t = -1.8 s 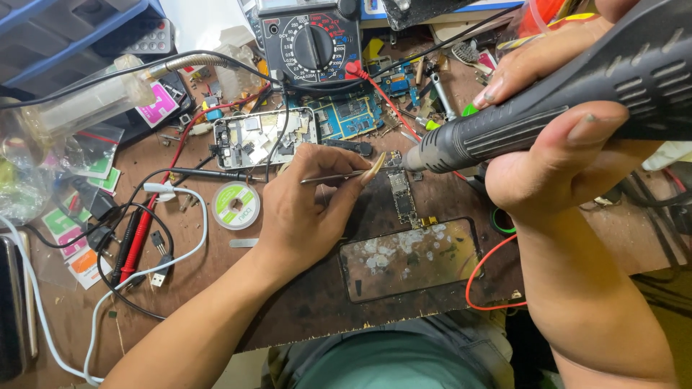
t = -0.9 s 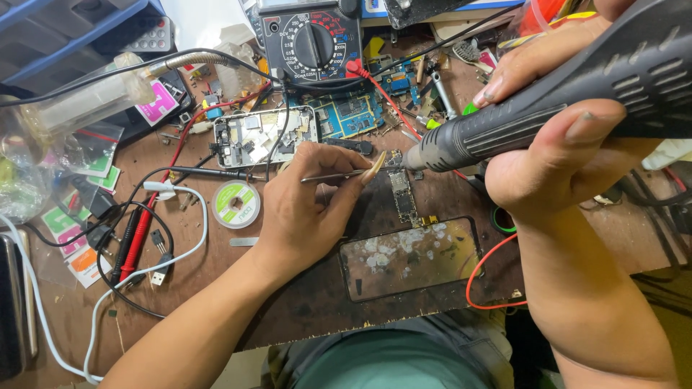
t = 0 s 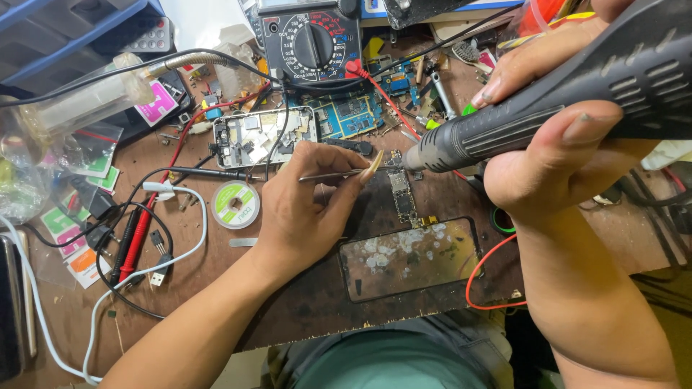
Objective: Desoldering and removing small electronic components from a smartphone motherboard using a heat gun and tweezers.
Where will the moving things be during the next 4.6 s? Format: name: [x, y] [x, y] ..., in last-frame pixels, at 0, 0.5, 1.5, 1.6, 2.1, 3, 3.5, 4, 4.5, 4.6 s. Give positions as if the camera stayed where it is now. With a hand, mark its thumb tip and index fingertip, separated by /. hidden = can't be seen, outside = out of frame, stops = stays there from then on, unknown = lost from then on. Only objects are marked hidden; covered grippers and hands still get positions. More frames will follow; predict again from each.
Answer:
right hand: [577, 95]/[536, 85] [581, 105]/[521, 98] [582, 102]/[513, 105] [586, 103]/[514, 106] [587, 109]/[515, 108] [590, 113]/[544, 88] [572, 99]/[570, 66] [585, 109]/[512, 107] [583, 108]/[539, 87] [582, 109]/[543, 83]

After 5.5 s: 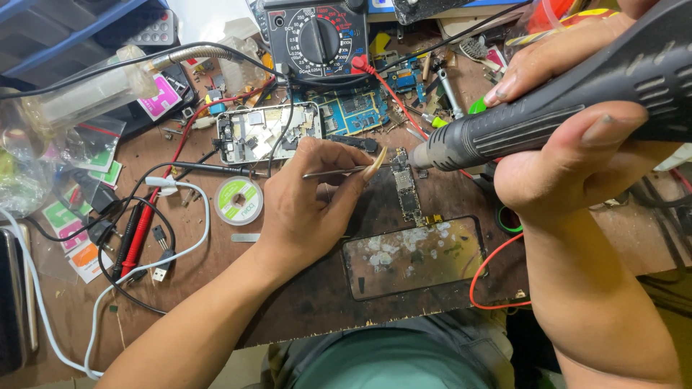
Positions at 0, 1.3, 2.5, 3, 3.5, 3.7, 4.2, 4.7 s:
black heat gun: [573, 100] [574, 101] [555, 105] [530, 117] [523, 119] [523, 120] [526, 121] [539, 111]
right hand: [613, 113]/[537, 92] [611, 113]/[538, 100] [597, 111]/[575, 44] [601, 111]/[585, 19] [592, 110]/[535, 100] [591, 113]/[536, 98] [595, 115]/[538, 98] [615, 93]/outside

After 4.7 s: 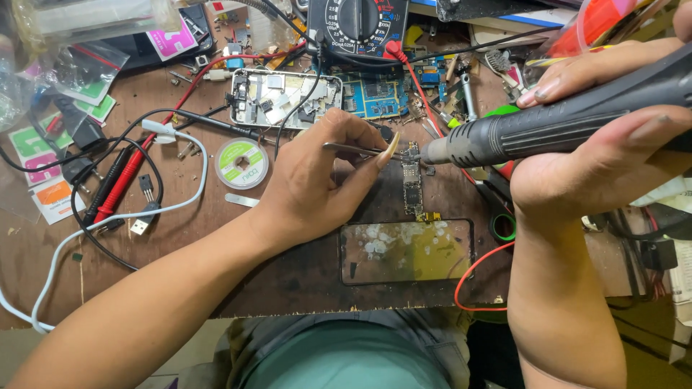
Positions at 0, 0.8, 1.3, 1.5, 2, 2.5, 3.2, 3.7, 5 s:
right hand: [664, 108]/[675, 11] [666, 112]/[585, 99] [673, 104]/[579, 101] [668, 108]/[577, 102] [664, 111]/[578, 102] [662, 111]/[578, 104] [660, 113]/[571, 107] stops

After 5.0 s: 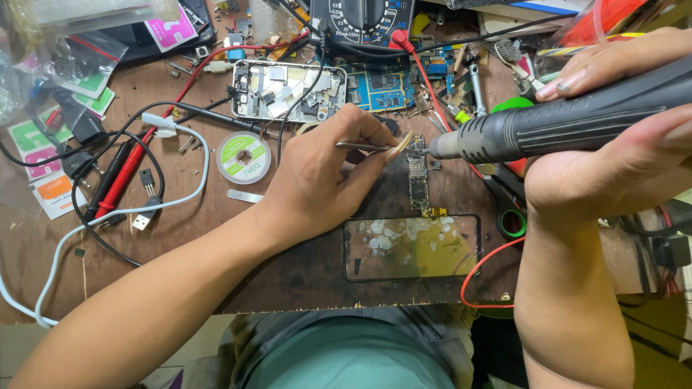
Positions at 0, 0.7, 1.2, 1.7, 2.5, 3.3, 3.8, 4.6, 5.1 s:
black heat gun: [587, 116] [642, 98] [672, 80] [655, 84] [633, 87] [614, 94] stops
metal tweezers: [373, 147] [368, 145] [360, 141] [364, 142] [360, 142] [359, 146] [366, 151] stops
left hand: [389, 152]/[382, 146] [392, 151]/[385, 140] [388, 147]/[379, 130] [390, 149]/[383, 130] [392, 145]/[380, 128] [393, 147]/[379, 138] [394, 152]/[382, 141] [395, 152]/[387, 139] [395, 152]/[389, 139]
right hand: outside/[592, 97] outside/[649, 47] outside/[656, 51] outside/[605, 90] outside/[683, 21] outside/[628, 59] outside/[598, 85] stops

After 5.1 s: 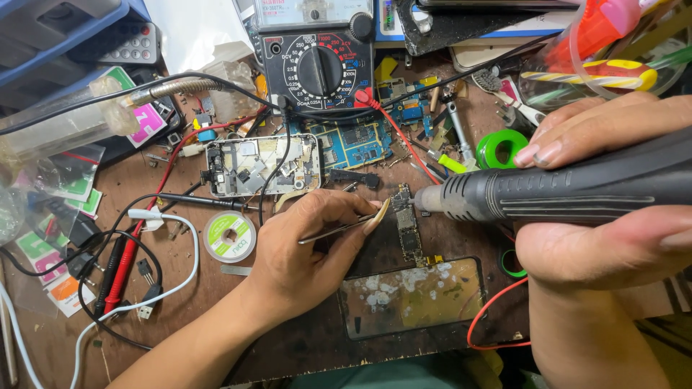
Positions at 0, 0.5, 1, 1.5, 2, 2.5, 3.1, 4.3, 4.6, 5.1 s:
right hand: [689, 232]/[571, 161] [683, 228]/[567, 162] [688, 230]/[567, 163] [684, 233]/[568, 164] [681, 234]/[567, 163] [687, 235]/[582, 150] outside/[657, 79] outside/[687, 72] outside/[651, 84] outside/[580, 151]

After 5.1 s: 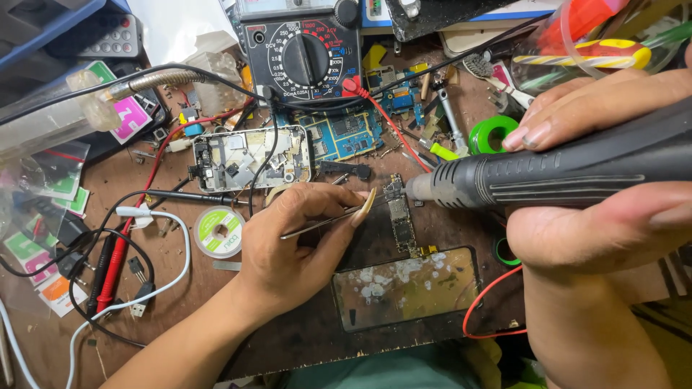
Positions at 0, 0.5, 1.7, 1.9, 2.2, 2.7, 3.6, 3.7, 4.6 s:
right hand: [683, 205]/[570, 132] [671, 201]/[624, 106] [678, 208]/[637, 61] [680, 215]/[643, 56] [666, 225]/[635, 62] [672, 222]/[638, 64] [678, 216]/[579, 117] [679, 216]/[559, 143] [676, 218]/[592, 89]

